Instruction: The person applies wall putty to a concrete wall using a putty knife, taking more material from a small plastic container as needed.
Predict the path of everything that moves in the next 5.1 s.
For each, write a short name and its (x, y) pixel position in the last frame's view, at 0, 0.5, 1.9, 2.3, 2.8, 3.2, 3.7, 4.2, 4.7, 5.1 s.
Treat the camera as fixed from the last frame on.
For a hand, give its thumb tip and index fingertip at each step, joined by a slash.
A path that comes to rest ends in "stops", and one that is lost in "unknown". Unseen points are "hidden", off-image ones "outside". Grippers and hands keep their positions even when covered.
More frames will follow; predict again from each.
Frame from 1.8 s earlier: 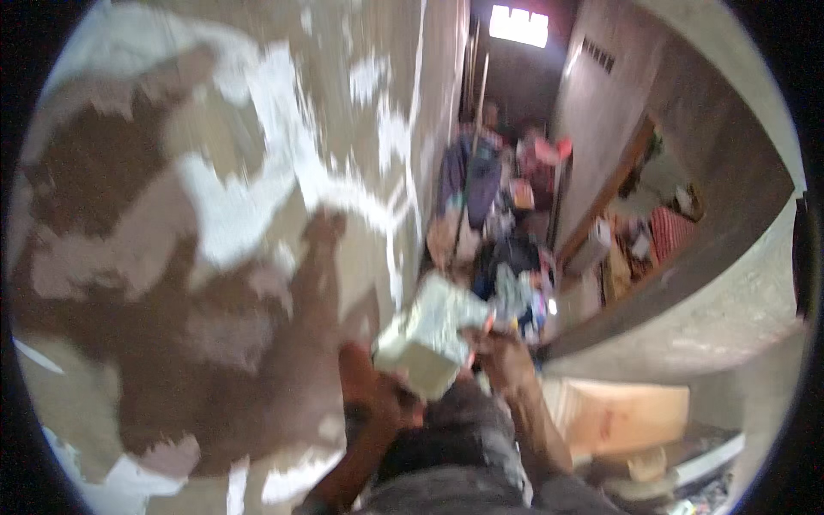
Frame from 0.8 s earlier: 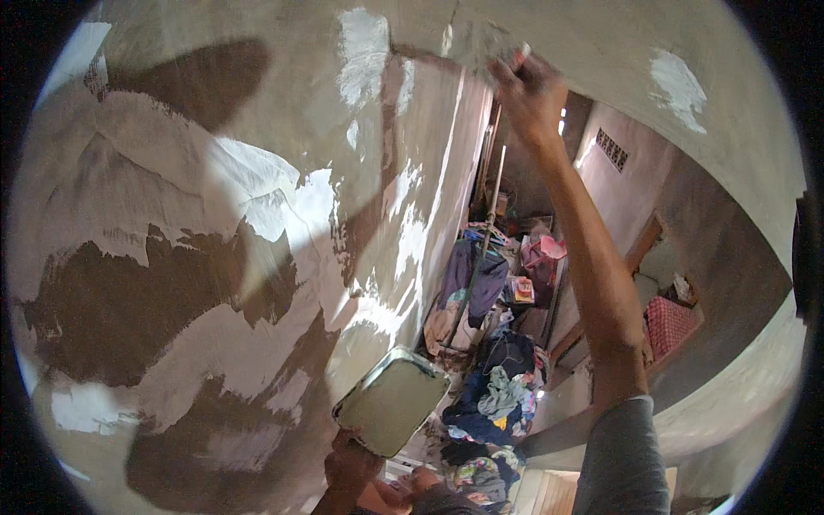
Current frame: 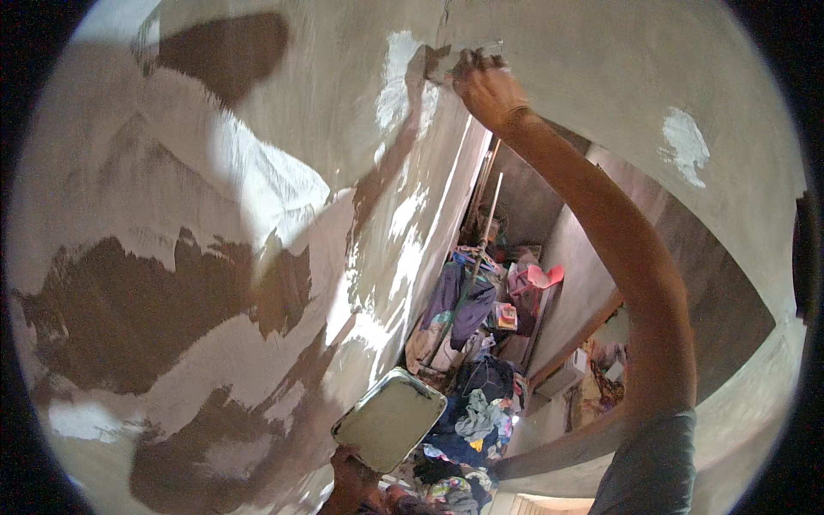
rectangular plastic putty container: (389, 420) (368, 438) (378, 442) (379, 440) (379, 443) (377, 445) (378, 444) (379, 446) stops
wide putty knife with orange grip: (469, 64) (467, 58) (458, 71) (469, 100) (454, 66) (448, 84) (480, 69) (451, 65) (476, 103) (457, 83)
left hand: (356, 451)/(361, 425) (332, 460)/(349, 437) (366, 472)/(346, 448) (346, 462)/(354, 434) (362, 476)/(357, 439) (384, 492)/(367, 449) (402, 504)/(383, 460) (411, 510)/(393, 465) stops
right hand: (471, 98)/(466, 76) (471, 91)/(465, 70) (457, 109)/(454, 91) (469, 132)/(461, 112) (446, 94)/(444, 81) (444, 117)/(443, 103) (472, 111)/(472, 96) (440, 96)/(443, 90) (463, 137)/(464, 122) (443, 104)/(442, 91)

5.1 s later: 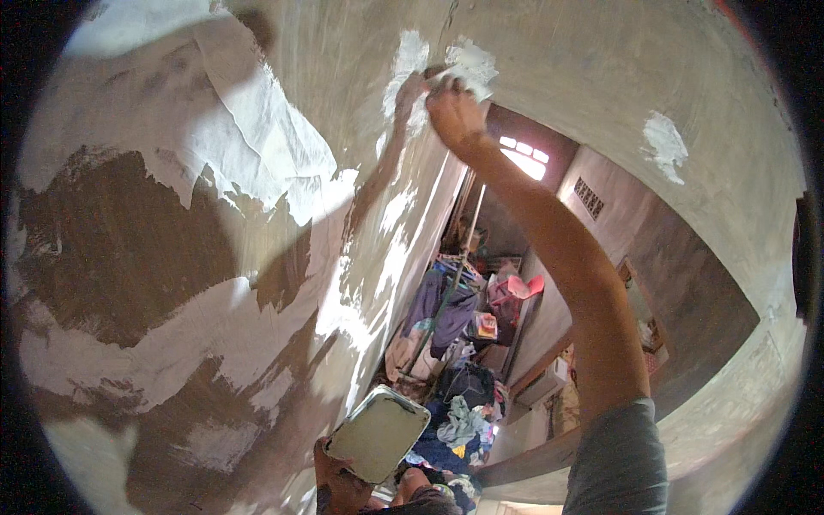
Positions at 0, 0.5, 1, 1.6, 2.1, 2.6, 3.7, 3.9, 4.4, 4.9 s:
rectangular plastic putty container: (379, 434) (374, 434) (378, 436) (397, 438) (405, 438) (411, 430) (387, 428) stops
wide putty knife with orange grip: (456, 84) (449, 74) (440, 105) (549, 108) (544, 105) (515, 127) (476, 70) (478, 66) (454, 72) (464, 95)
left hand: (405, 501)/(391, 454) (399, 494)/(383, 450) (397, 489)/(380, 446) (400, 479)/(382, 440) (385, 466)/(378, 434) (375, 451)/(388, 426) (351, 453)/(355, 426) (348, 451)/(361, 427) (349, 450)/(363, 430) (354, 457)/(365, 431)
right hand: (441, 101)/(441, 90) (436, 95)/(438, 83) (438, 134)/(439, 120) (535, 147)/(533, 121) (526, 138)/(525, 121) (509, 151)/(508, 132) (472, 104)/(470, 82) (462, 94)/(463, 76) (445, 100)/(447, 86) (463, 120)/(462, 102)

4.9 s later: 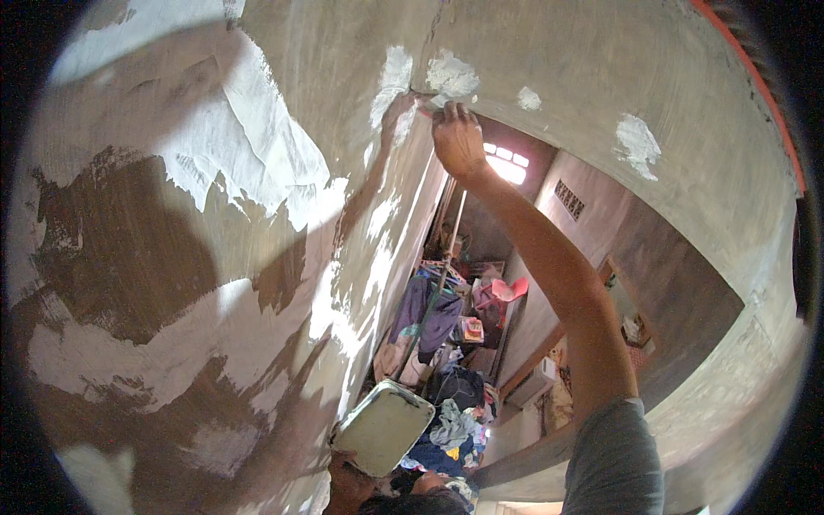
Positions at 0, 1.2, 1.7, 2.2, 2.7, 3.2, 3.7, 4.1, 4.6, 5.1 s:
wide putty knife with orange grip: (445, 106) (444, 74) (445, 59) (437, 58) (441, 65) (463, 106) (450, 89) (449, 115) (443, 91) (440, 73)
left hand: (353, 455)/(362, 430) (347, 452)/(358, 428) (350, 456)/(348, 427) (356, 453)/(349, 424) (360, 455)/(349, 426) (357, 455)/(354, 429) (356, 453)/(347, 429) stops
right hand: (444, 129)/(443, 112) (436, 95)/(430, 74) (439, 73)/(437, 62) (432, 76)/(432, 68) (434, 85)/(433, 75) (464, 131)/(457, 113) (457, 120)/(448, 98) (453, 144)/(446, 120) (439, 117)/(433, 96) (433, 94)/(434, 81)

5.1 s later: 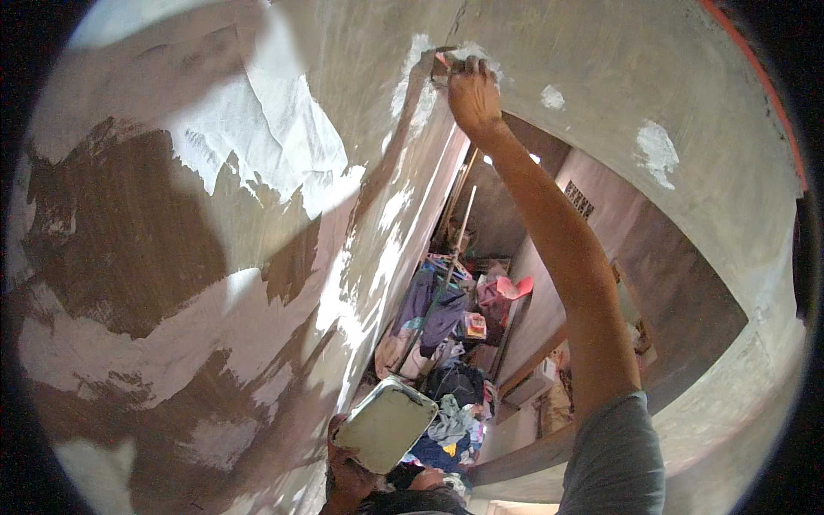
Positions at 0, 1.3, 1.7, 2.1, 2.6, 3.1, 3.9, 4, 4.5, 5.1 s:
rectangular plastic putty container: (385, 425) (371, 433) (400, 431) (413, 429) (418, 437) (418, 440) (412, 442) (412, 441) (414, 442) (431, 456)
wide putty knife with orange grip: (463, 64) (463, 395) (500, 427) (515, 404) (496, 409) (487, 414) (488, 413) (502, 415) (495, 421) (482, 416)
left hand: (353, 452)/(349, 421) (340, 458)/(349, 431) (363, 454)/(375, 430) (373, 453)/(385, 428) (384, 460)/(391, 432) (382, 463)/(392, 434) (375, 467)/(384, 436) (375, 467)/(383, 438) (379, 475)/(384, 449) (399, 490)/(399, 474)
right hand: (456, 85)/(457, 72) (475, 404)/(474, 405) (499, 446)/(499, 439) (519, 427)/(519, 423) (502, 429)/(503, 424) (495, 430)/(496, 423) (499, 429)/(499, 424) (512, 427)/(510, 424) (504, 435)/(506, 440) (491, 431)/(495, 439)

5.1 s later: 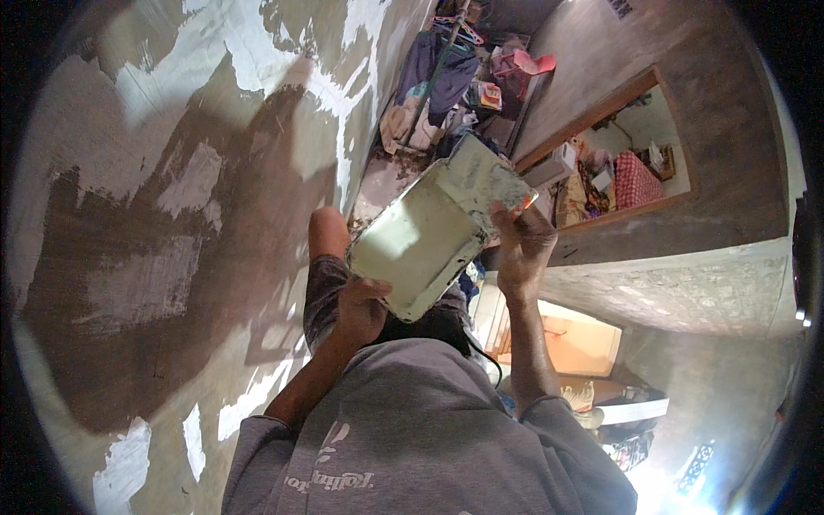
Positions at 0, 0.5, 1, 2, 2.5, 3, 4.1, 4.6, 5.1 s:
rectangular plastic putty container: (418, 241) (420, 235) (370, 218) (360, 220) (368, 218) (371, 218) (374, 215) (367, 221) (369, 243)
wide putty knife with orange grip: (484, 183) (481, 174) (624, 3) hidden hidden hidden outside (510, 161) (413, 186)
left hand: (376, 293)/(378, 268) (381, 278)/(389, 251) (339, 263)/(337, 223) (316, 260)/(333, 231) (318, 257)/(333, 228) (325, 261)/(327, 215) (328, 262)/(334, 219) (323, 271)/(339, 234) (327, 276)/(340, 241)
right hand: (497, 209)/(503, 222) (489, 212)/(490, 199) (636, 45)/(628, 46) unknown

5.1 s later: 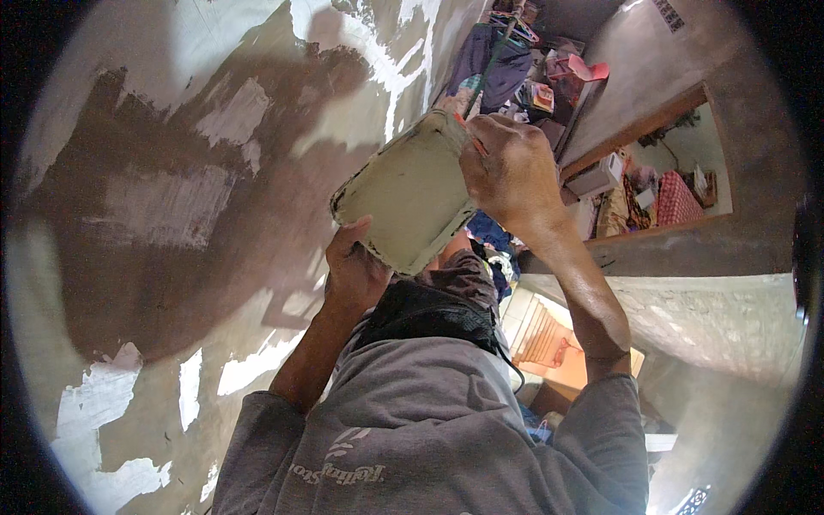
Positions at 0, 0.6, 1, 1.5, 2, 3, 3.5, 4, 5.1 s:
rectangular plastic putty container: (408, 193) (405, 198) (416, 201) (423, 207) (419, 198) (416, 205) (419, 204) (420, 209) (414, 206)
wide putty knife with orange grip: (461, 133) (438, 153) (418, 180) (403, 198) (451, 162) (425, 180) (407, 194) (408, 200) (451, 197)
left hand: (359, 219)/(379, 190) (355, 193)/(390, 175) (348, 178)/(407, 175) (345, 177)/(411, 174) (340, 176)/(396, 169) (336, 178)/(408, 171) (334, 180)/(408, 174) (343, 182)/(397, 176) (339, 186)/(400, 173)
right hand: (476, 142)/(486, 143) (462, 167)/(455, 159) (451, 204)/(441, 180) (437, 200)/(427, 183) (473, 157)/(486, 165) (445, 176)/(459, 180) (425, 190)/(444, 197) (425, 200)/(436, 205) (473, 200)/(467, 185)

